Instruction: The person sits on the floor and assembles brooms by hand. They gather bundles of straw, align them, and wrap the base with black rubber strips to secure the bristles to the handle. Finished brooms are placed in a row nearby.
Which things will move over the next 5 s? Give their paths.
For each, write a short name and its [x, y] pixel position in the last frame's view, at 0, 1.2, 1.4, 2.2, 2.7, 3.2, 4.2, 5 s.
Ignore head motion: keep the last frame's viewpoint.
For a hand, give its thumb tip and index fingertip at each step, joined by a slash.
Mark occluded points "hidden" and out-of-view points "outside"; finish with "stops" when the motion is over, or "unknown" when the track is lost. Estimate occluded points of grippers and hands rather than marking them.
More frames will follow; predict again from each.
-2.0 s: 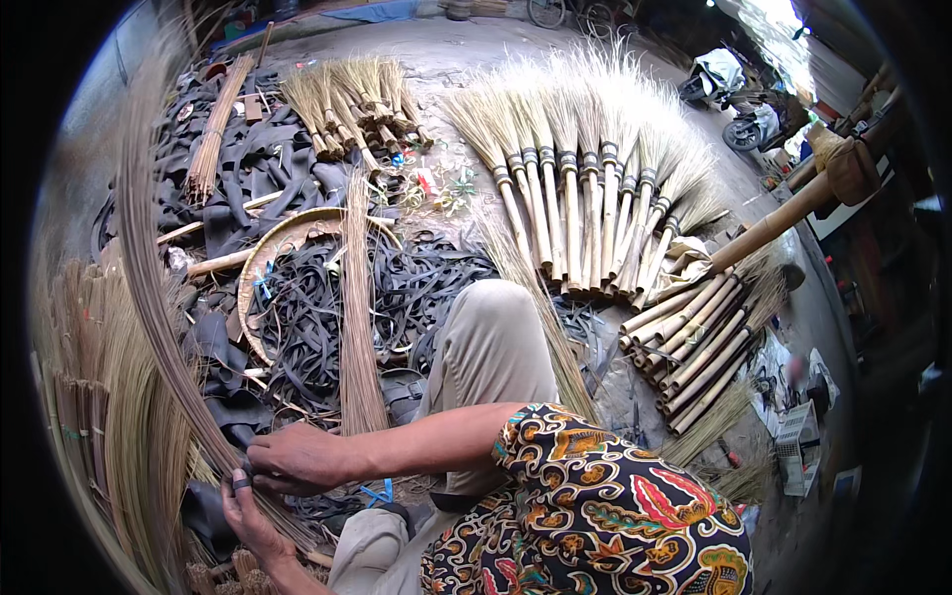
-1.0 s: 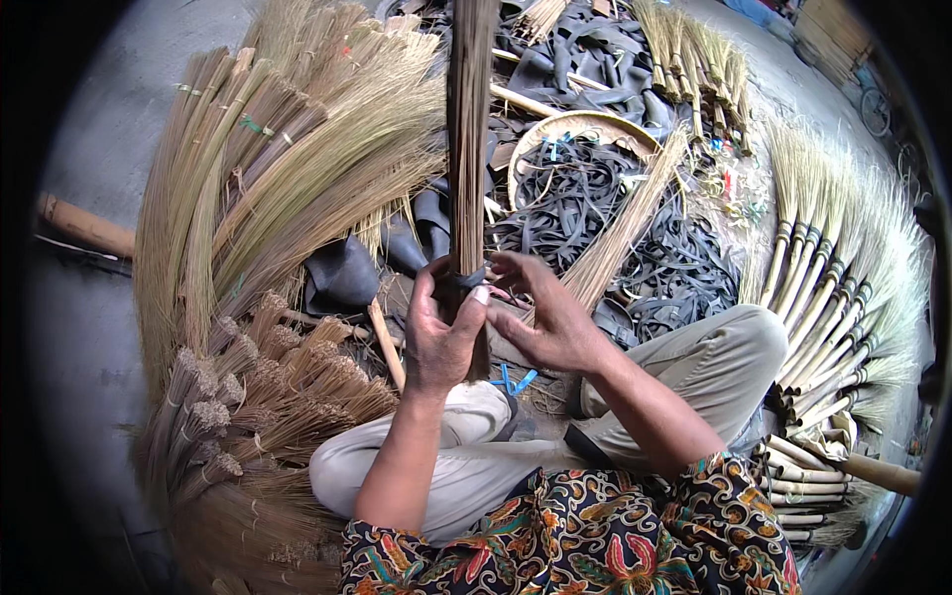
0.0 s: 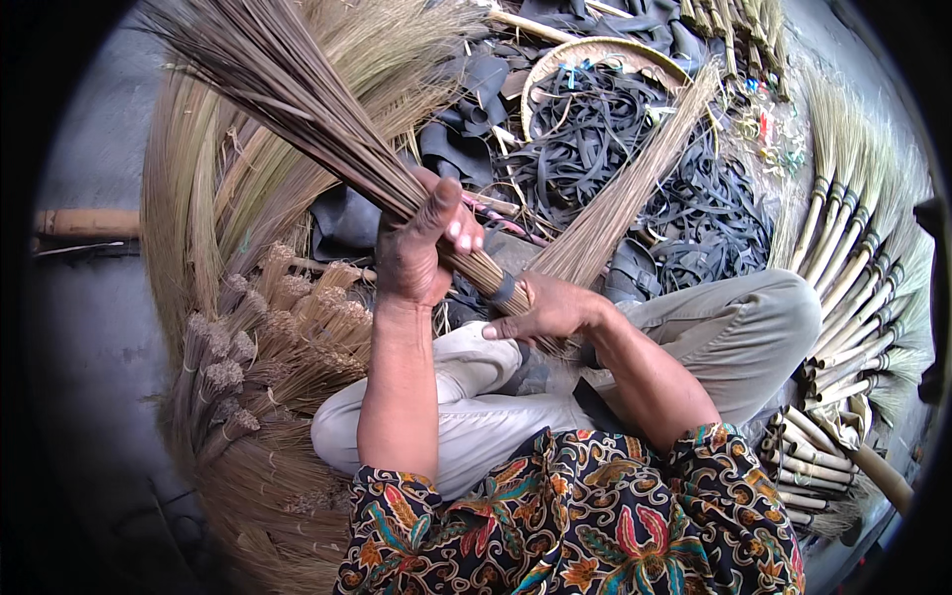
brown straw bundle: [350, 149] [547, 60] outside hidden hidden hidden hidden hidden
brown straw bundle: [632, 193] [632, 193] [632, 193] [651, 167] [669, 122] [465, 127] [525, 96] [525, 108]
black rubber strip: [504, 289] [562, 225] [685, 19] hidden hidden hidden hidden hidden
left hand: [447, 180]/[444, 198] [528, 175]/[515, 153] [494, 179]/[502, 183] [600, 281]/[585, 256] [597, 260]/[584, 247] [524, 229]/[512, 208] [575, 258]/[568, 256] [532, 222]/[518, 221]
right hand: [490, 341]/[506, 330] [541, 228]/[557, 216] [678, 5]/[698, 26] [598, 213]/[622, 231] [626, 148]/[627, 165] [428, 200]/[437, 174] [489, 167]/[496, 179] [741, 398]/[747, 405]

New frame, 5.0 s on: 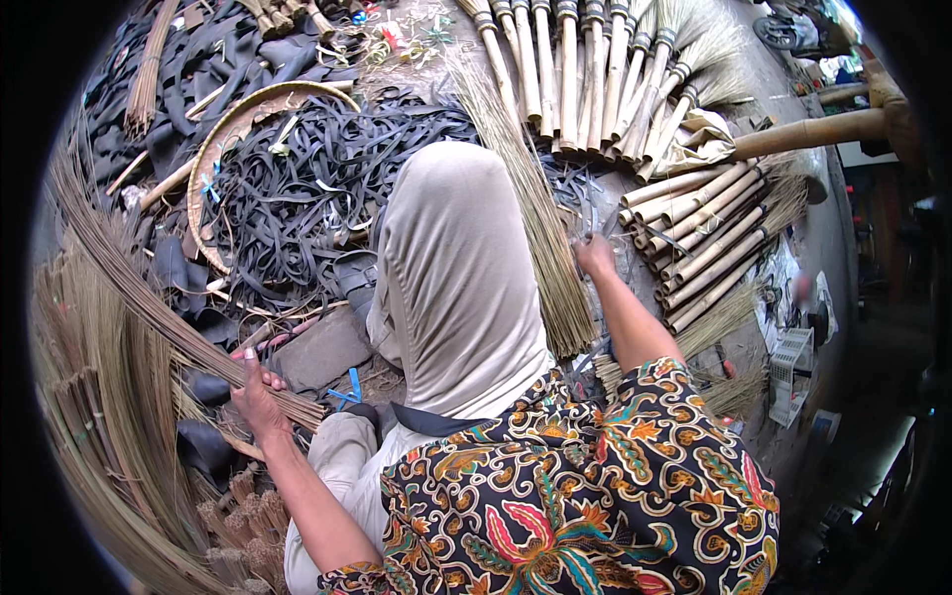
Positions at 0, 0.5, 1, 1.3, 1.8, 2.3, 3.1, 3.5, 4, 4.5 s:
brown straw bundle: [156, 315] [162, 276] [166, 285] [155, 296] [146, 321] [130, 378] [184, 327] [194, 323] [174, 261] [152, 283]
small bunch of straw: hidden hidden [562, 240] [554, 177] [467, 29] hidden hidden hidden hidden hidden
left hand: [249, 351]/[249, 355] [260, 341]/[255, 347] [262, 345]/[264, 350] [260, 343]/[262, 347] [248, 350]/[256, 349] [224, 389]/[219, 384] [272, 354]/[259, 346] [285, 351]/[270, 345] [309, 351]/[301, 348] [290, 360]/[286, 352]
right hand: [574, 240]/[588, 236] [564, 285]/[583, 284] [573, 274]/[578, 274] [576, 256]/[580, 262] [482, 143]/[450, 174] [229, 409]/[216, 334] [216, 410]/[210, 393] [229, 401]/[222, 391] [182, 364]/[185, 346] [185, 365]/[198, 363]

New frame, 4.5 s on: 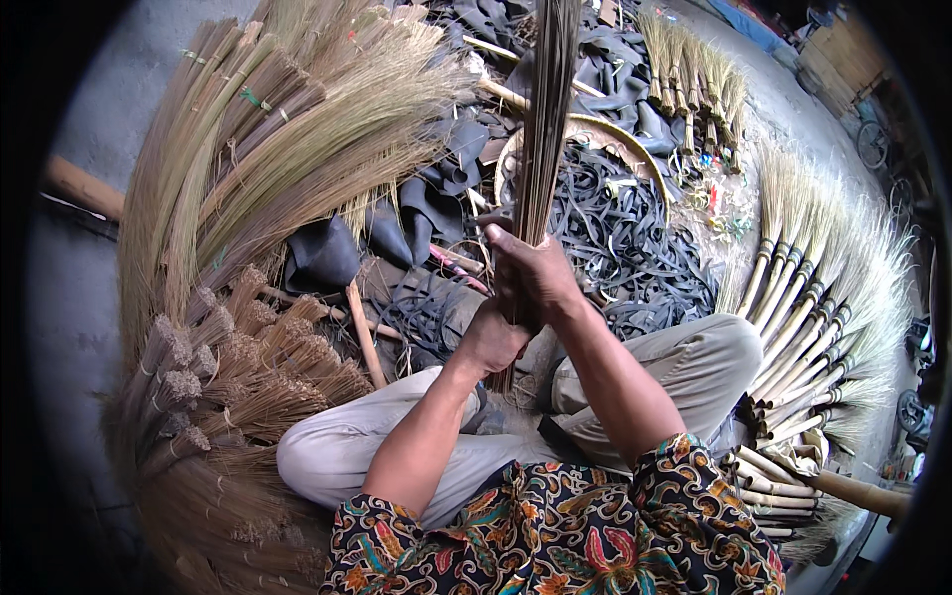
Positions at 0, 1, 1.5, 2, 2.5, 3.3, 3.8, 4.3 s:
brown straw bundle: [541, 156] [367, 196] [367, 198] [398, 173] [444, 175] [510, 209] [488, 194] [471, 192]
black rubber strip: hidden hidden hidden [440, 329] [381, 280] [439, 327] [423, 302] [403, 291]
left hand: [540, 319]/[533, 310] [360, 283]/[347, 275] [356, 283]/[343, 280] [367, 283]/[352, 282] [372, 296]/[350, 269] [447, 355]/[440, 334] [435, 322]/[420, 312] [398, 307]/[397, 296]
right hand: [499, 224]/[497, 235] [445, 292]/[452, 299] [455, 341]/[450, 334] [447, 333]/[455, 331] [392, 291]/[395, 307] [454, 312]/[458, 307] [442, 296]/[452, 291] [412, 286]/[409, 297]

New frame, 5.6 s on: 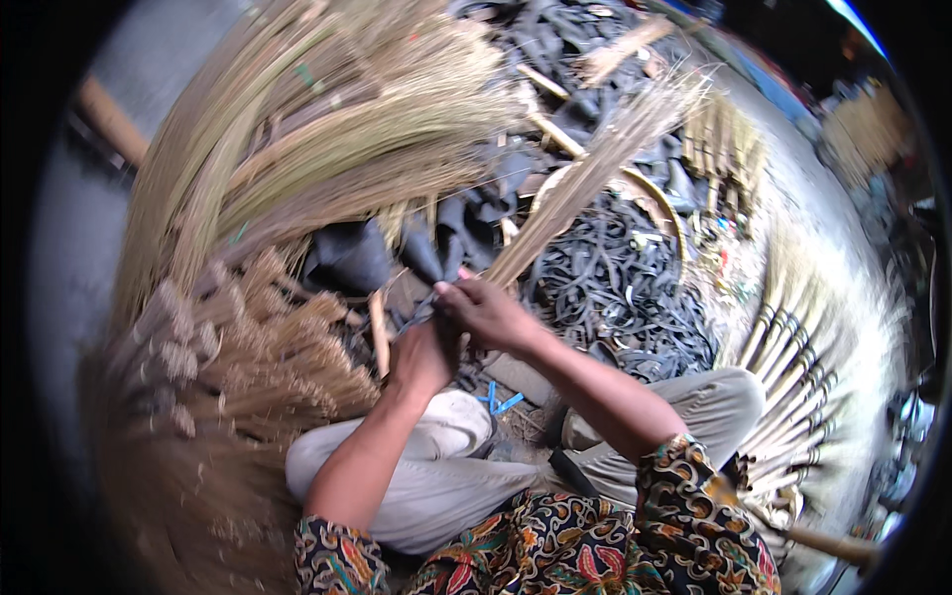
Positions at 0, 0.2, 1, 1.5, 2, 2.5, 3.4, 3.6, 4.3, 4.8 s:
brown straw bundle: [565, 201] [551, 198] [521, 175] [596, 228] [595, 235] [515, 173] [472, 149] [417, 159] [418, 186] [464, 197]
black rubber strip: [450, 308] [451, 308] [447, 314] [490, 326] [487, 312] [471, 296] [459, 281] [472, 299] [518, 363] [545, 332]
left hand: [467, 334]/[448, 327] [455, 333]/[439, 316] [456, 302]/[457, 316] [507, 342]/[488, 324] [491, 335]/[479, 320] [481, 294]/[479, 290] [481, 289]/[467, 267] [484, 265]/[469, 245] [532, 260]/[514, 266] [553, 294]/[535, 312]
right hand: [442, 282]/[448, 305] [447, 306]/[450, 331] [527, 364]/[527, 368] [532, 338]/[533, 320] [504, 328]/[503, 315] [491, 319]/[495, 306] [483, 310]/[488, 270] [454, 352]/[470, 319] [478, 387]/[495, 389] [596, 284]/[591, 275]

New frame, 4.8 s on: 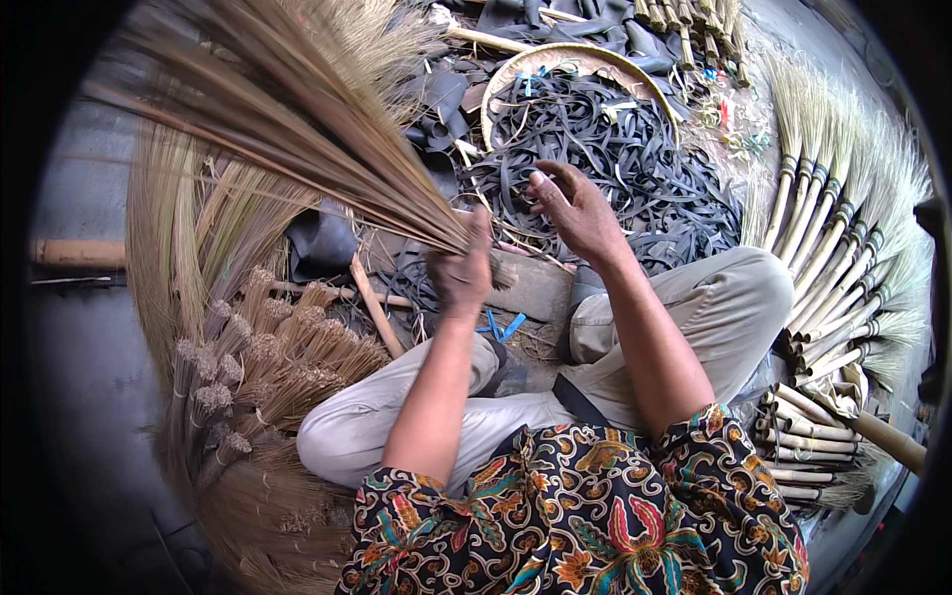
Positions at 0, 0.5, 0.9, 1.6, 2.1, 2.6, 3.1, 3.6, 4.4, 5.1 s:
brown straw bundle: [350, 156] [354, 145] [503, 24] outside stops
green straw bundle: hidden hidden hidden hidden hidden [275, 144] [275, 144] [275, 150] [216, 115] [206, 188]
black rubber strip: [481, 255] [513, 222] [530, 204] hidden hidden hidden hidden hidden hidden hidden
left hand: [483, 210]/[478, 234] [483, 214]/[485, 229] [423, 180]/[416, 163] [329, 312]/[329, 317] [348, 286]/[348, 299] [322, 284]/[322, 288] [244, 256]/[239, 254] [231, 252]/[220, 229] [183, 238]/[182, 228] [120, 206]/[124, 173]
right hand: [531, 181]/[536, 171] [525, 265]/[533, 236] [509, 215]/[526, 205] [749, 236]/[752, 242] [752, 346]/[744, 344] [765, 155]/[755, 151] [736, 170]/[734, 182] [710, 148]/[718, 163] [718, 156]/[725, 169] [373, 265]/[371, 196]

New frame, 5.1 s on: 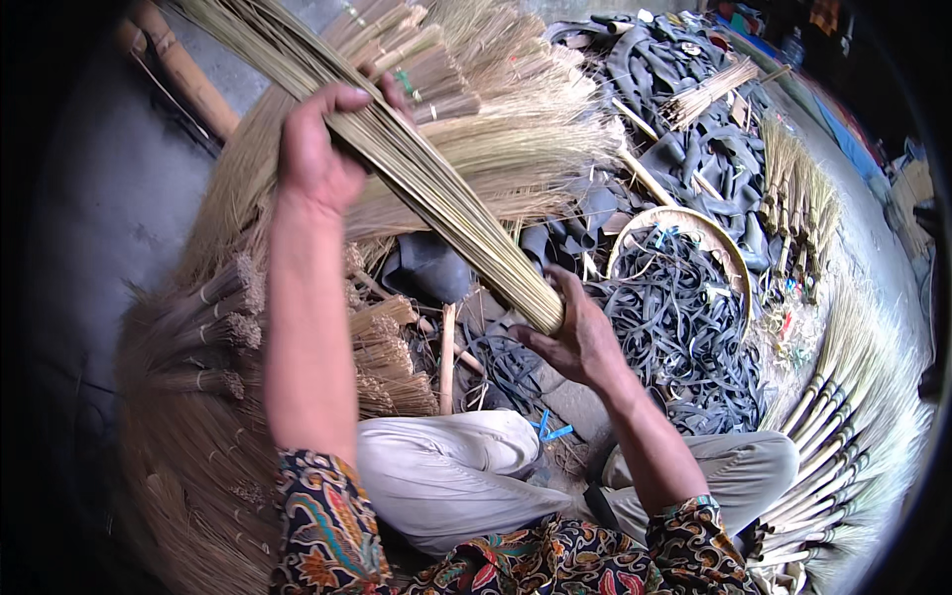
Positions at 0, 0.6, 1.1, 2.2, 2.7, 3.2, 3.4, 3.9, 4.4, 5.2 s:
green straw bundle: [390, 149] [443, 138] [513, 152] [538, 209] [562, 293] [569, 298] [556, 291] [561, 257] [590, 215] [680, 261]
thin green straw bundle: hidden hidden hidden hidden hidden hidden [597, 298] [872, 409] [715, 507] hidden
left hand: [350, 93]/[372, 66] [502, 146]/[490, 169] [570, 194]/[559, 223] [558, 316]/[547, 319] [560, 385]/[560, 382] [565, 374]/[568, 373] [563, 371]/[564, 374] [567, 351]/[553, 355] [603, 345]/[593, 339] [634, 406]/[622, 391]
right hand: [526, 335]/[554, 278] [555, 402]/[578, 359] [543, 371]/[570, 322] [779, 292]/[764, 284] [555, 360]/[551, 364] [566, 356]/[558, 357] [576, 357]/[570, 362] [848, 413]/[838, 435] [675, 541]/[686, 554] [657, 303]/[649, 291]

